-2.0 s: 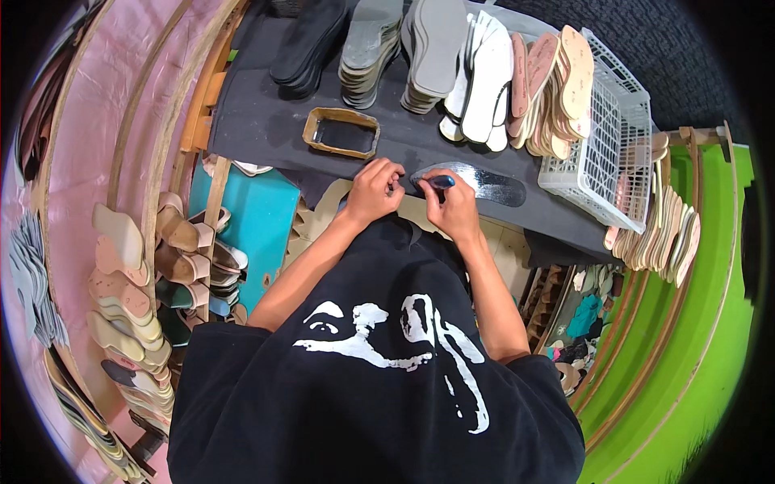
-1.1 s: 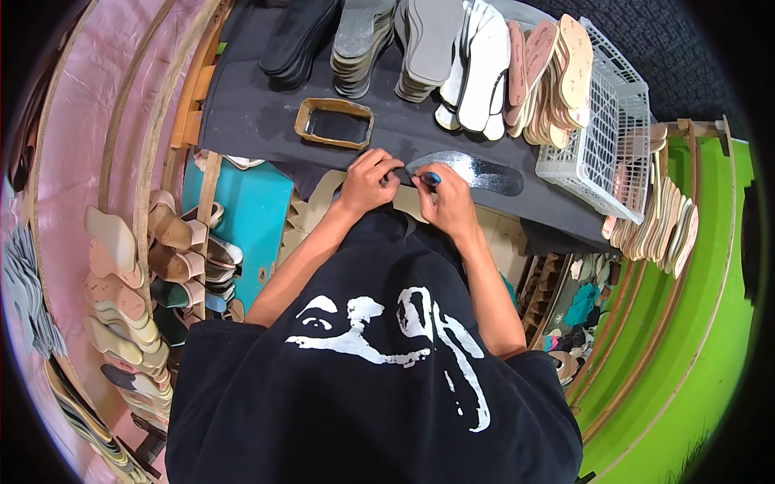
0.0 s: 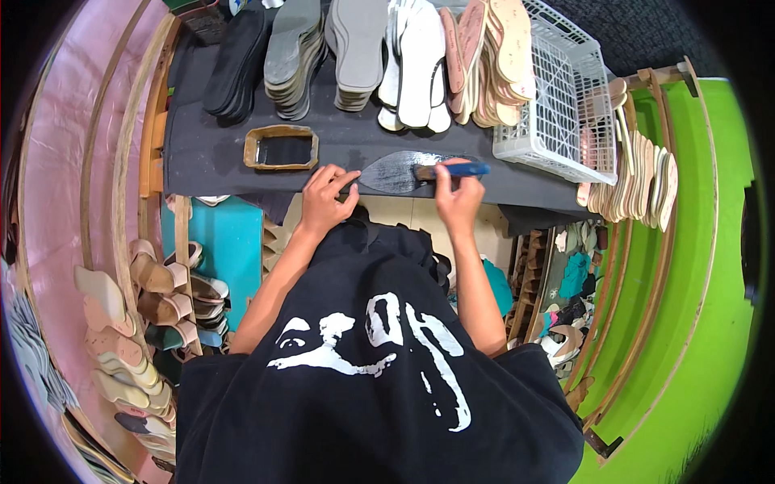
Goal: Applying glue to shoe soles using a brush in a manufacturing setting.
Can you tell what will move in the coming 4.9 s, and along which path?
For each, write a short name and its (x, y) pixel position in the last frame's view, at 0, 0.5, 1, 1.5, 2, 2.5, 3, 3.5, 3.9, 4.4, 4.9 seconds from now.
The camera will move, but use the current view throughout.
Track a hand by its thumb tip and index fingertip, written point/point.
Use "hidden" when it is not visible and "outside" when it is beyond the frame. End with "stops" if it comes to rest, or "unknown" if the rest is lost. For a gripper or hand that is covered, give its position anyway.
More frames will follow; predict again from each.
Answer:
blue-handled glue brush: (453, 171) (358, 181) (411, 157) (453, 170) (394, 188) (415, 181) (427, 157) (457, 169) (466, 176) (434, 184) (397, 196)
right hand: (440, 165)/(445, 164) (363, 184)/(369, 175) (400, 172)/(402, 165) (448, 164)/(457, 162) (402, 190)/(396, 179) (427, 182)/(425, 170) (424, 147)/(431, 146) (453, 167)/(457, 160) (466, 166)/(471, 168) (425, 178)/(432, 178) (394, 195)/(398, 187)

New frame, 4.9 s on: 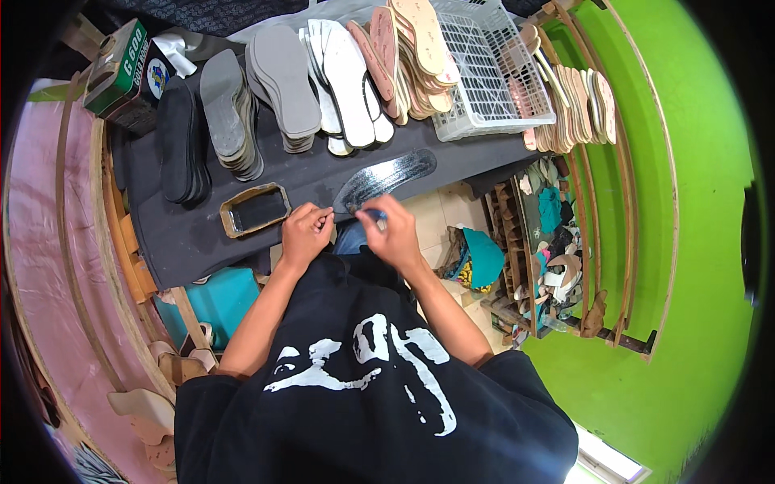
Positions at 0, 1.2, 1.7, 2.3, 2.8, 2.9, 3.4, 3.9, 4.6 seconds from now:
blue-handled glue brush: (371, 213) (374, 209) (375, 225) (365, 206) (349, 209) (357, 189) (345, 212) (425, 168) (386, 187)
black shoe sole: (384, 178) (384, 178) (384, 178) (384, 178) (384, 178) (384, 178) (384, 178) (406, 169) (408, 168)
left hand: (331, 216)/(331, 211) (331, 215)/(331, 211) (331, 214)/(331, 210) (332, 215)/(332, 210) (332, 225)/(318, 230) (332, 230)/(315, 235) (327, 228)/(311, 235) (336, 226)/(328, 223) (358, 216)/(354, 183)
right hand: (367, 213)/(368, 205) (366, 209)/(369, 205) (368, 216)/(372, 213) (361, 201)/(365, 197) (345, 202)/(346, 197) (352, 185)/(358, 181) (339, 213)/(341, 206) (415, 166)/(421, 164) (376, 189)/(382, 185)

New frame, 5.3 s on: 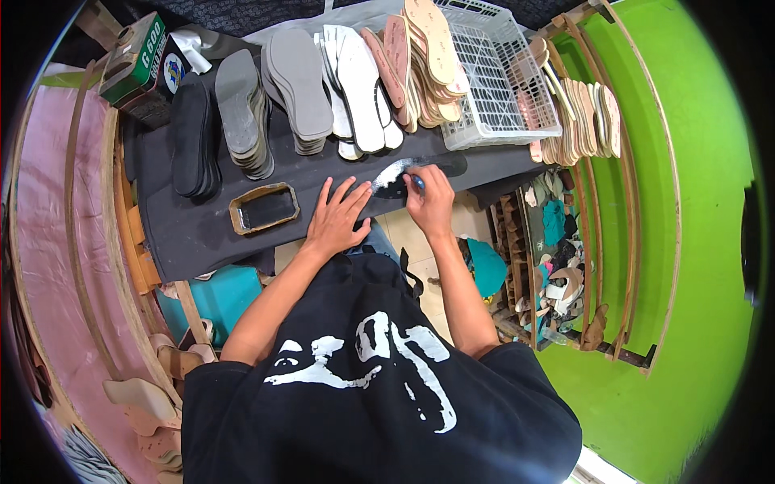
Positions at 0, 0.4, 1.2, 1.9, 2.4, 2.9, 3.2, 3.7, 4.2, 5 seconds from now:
blue-handled glue brush: (417, 181) (418, 164) (456, 175) (468, 167) (444, 154) (454, 158) (406, 180) (418, 194) (445, 186) (298, 203)
right hand: (417, 178)/(417, 171) (414, 160)/(420, 156) (454, 168)/(460, 168) (461, 167)/(462, 164) (431, 152)/(435, 150) (449, 150)/(455, 152) (405, 174)/(410, 170) (414, 187)/(419, 183) (441, 179)/(455, 173) (306, 191)/(308, 187)

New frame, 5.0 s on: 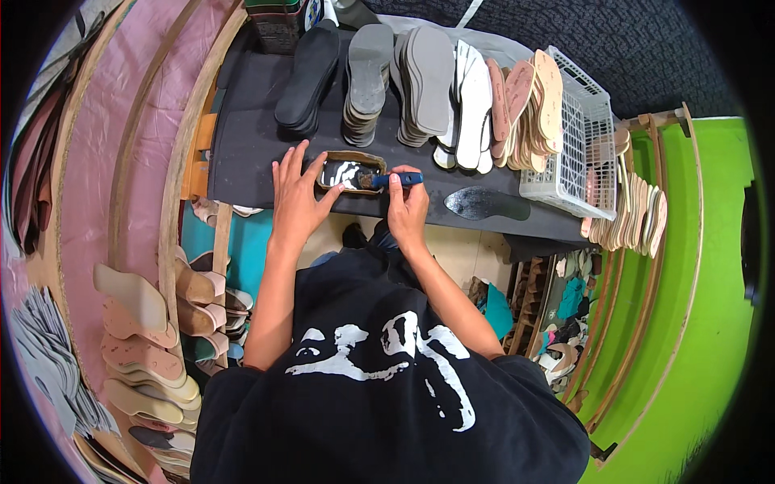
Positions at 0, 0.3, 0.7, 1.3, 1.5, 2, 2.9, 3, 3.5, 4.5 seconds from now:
black shoe sole: (488, 204) (488, 204) (488, 204) (483, 204) (482, 204) (485, 212) (595, 150) (589, 134) (544, 107) (575, 106)
left hand: (337, 187)/(325, 153) (376, 214)/(376, 193) (435, 242)/(435, 212) (436, 219)/(438, 191) (430, 218)/(432, 192) (431, 227)/(432, 192) (579, 104)/(574, 87) (576, 88)/(573, 76) (538, 75)/(539, 72) (496, 159)/(498, 158)
right hand: (394, 174)/(395, 172) (388, 177)/(395, 167) (501, 205)/(510, 197) (519, 217)/(524, 201) (517, 217)/(519, 201) (521, 222)/(521, 210) (611, 203)/(606, 190) (603, 189)/(597, 176) (541, 147)/(531, 139) (551, 181)/(554, 175)

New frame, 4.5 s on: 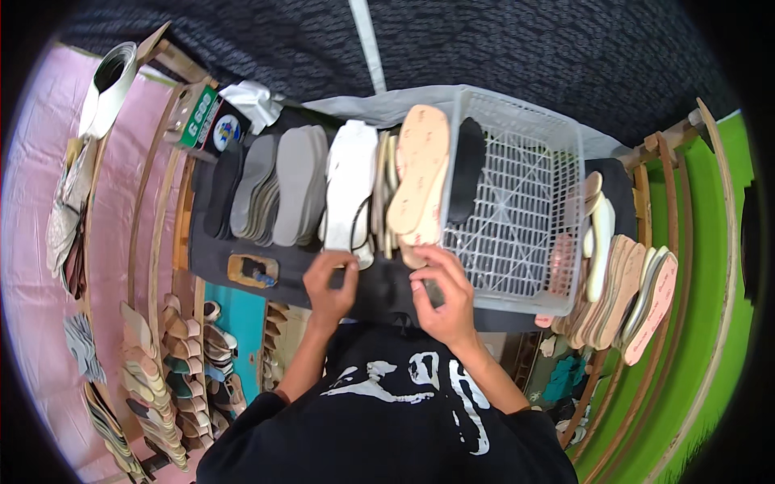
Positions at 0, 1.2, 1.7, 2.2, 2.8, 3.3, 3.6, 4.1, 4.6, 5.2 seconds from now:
black shoe sole: (222, 188) (222, 188) (222, 188) (227, 186) (234, 187) (240, 249) (285, 280) (362, 289) (342, 280) (359, 286)
left hand: (351, 260)/(350, 259) (235, 266)/(225, 251) (230, 229)/(216, 209) (229, 229)/(218, 209) (215, 218)/(222, 204) (195, 217)/(211, 211) (205, 270)/(233, 260) (297, 286)/(309, 280) (259, 290)/(280, 279) (261, 281)/(250, 243)
right hand: (415, 282)/(415, 276) (294, 296)/(284, 278) (237, 250)/(234, 225) (234, 251)/(232, 225) (230, 225)/(243, 212) (257, 293)/(264, 273) (355, 309)/(361, 291) (408, 309)/(412, 290) (359, 297)/(362, 279) (261, 275)/(263, 266)

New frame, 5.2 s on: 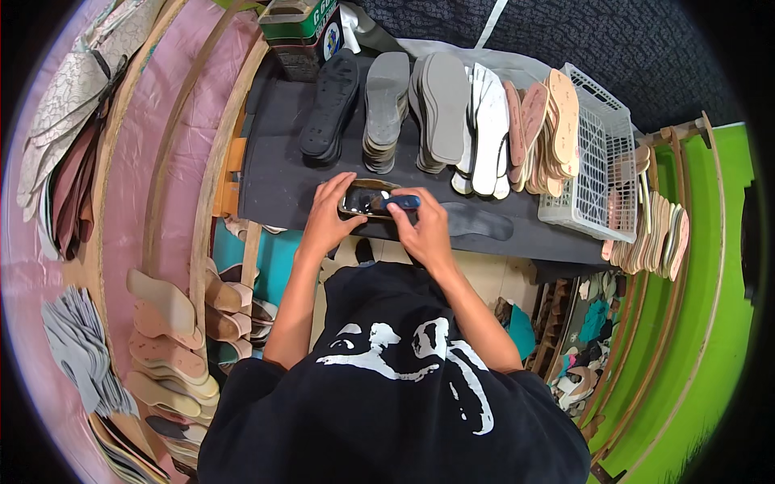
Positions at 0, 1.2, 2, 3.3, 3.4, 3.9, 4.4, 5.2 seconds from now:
blue-handled glue brush: (395, 202) (495, 224) (530, 226) (475, 218) (488, 217) (471, 219) (465, 214) (447, 224)
left hand: (362, 220)/(353, 172) (428, 239)/(426, 201) (415, 252)/(422, 232) (415, 240)/(421, 233) (416, 240)/(421, 233) (416, 238)/(420, 232) (414, 242)/(411, 238) (408, 242)/(397, 243)
right hand: (393, 206)/(397, 195) (487, 221)/(495, 218) (521, 218)/(528, 218) (466, 213)/(477, 208) (482, 211)/(492, 209) (464, 215)/(475, 210) (456, 211)/(465, 207) (441, 222)/(450, 215)

